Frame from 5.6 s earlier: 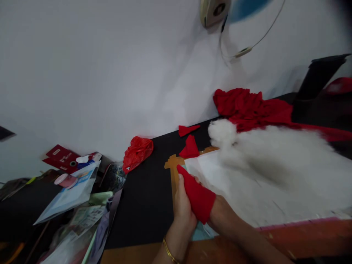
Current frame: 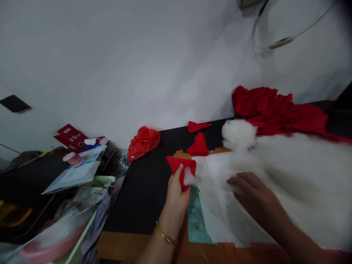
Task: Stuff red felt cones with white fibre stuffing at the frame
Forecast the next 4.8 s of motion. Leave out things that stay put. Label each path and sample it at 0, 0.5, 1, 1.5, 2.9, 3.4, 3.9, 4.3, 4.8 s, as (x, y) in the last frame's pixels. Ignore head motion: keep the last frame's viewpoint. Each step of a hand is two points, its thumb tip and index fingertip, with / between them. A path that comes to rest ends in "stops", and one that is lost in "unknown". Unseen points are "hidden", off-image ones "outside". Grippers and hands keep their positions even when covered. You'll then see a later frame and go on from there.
red felt cone: hidden (194, 173) (202, 175) (197, 184) (197, 184) (198, 185) (197, 184) (196, 186) (202, 186)
right hand: (236, 187)/(229, 181) (202, 193)/(192, 190) (211, 187)/(203, 177) (209, 200)/(201, 197) (206, 202)/(198, 190) (216, 191)/(211, 182) (210, 201)/(199, 189) (224, 194)/(215, 189) (220, 189)/(212, 183)

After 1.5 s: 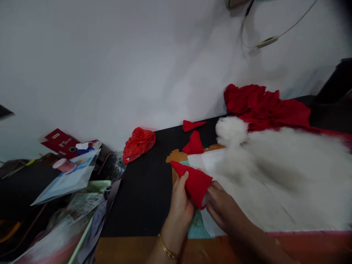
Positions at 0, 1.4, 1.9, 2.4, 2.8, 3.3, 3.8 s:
red felt cone: (194, 183) (194, 183) (195, 184) (194, 183) (193, 185) (199, 184) (205, 185)
left hand: (188, 171)/(190, 169) (190, 173)/(196, 169) (188, 173)/(197, 172) (187, 172)/(195, 175) (188, 173)/(195, 173) (194, 174)/(200, 173) (211, 183)/(206, 178)
right hand: (206, 198)/(198, 195) (203, 200)/(195, 188) (212, 188)/(207, 180) (207, 199)/(196, 188) (220, 191)/(211, 187) (216, 186)/(209, 181) (224, 185)/(223, 186)

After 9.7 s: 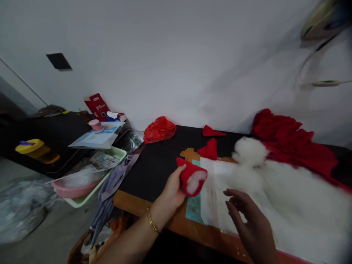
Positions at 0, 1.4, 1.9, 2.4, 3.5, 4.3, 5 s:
red felt cone: (209, 150) (209, 150) (209, 150) (210, 149) (187, 171) stops
tuft of white fibre stuffing: hidden hidden hidden hidden (211, 186) (203, 186) (219, 203)

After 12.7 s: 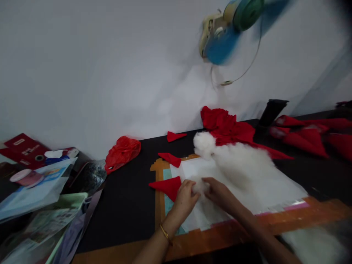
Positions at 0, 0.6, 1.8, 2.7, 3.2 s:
tuft of white fibre stuffing: (200, 188) (197, 191) (201, 195) stops
left hand: (196, 194)/(197, 186) (187, 189)/(191, 190) (199, 197)/(202, 191) (194, 192)/(201, 190) (194, 192)/(199, 189)
right hand: (209, 192)/(202, 181) (210, 188)/(205, 178) (208, 197)/(202, 192) (217, 197)/(211, 200) (211, 193)/(207, 183)

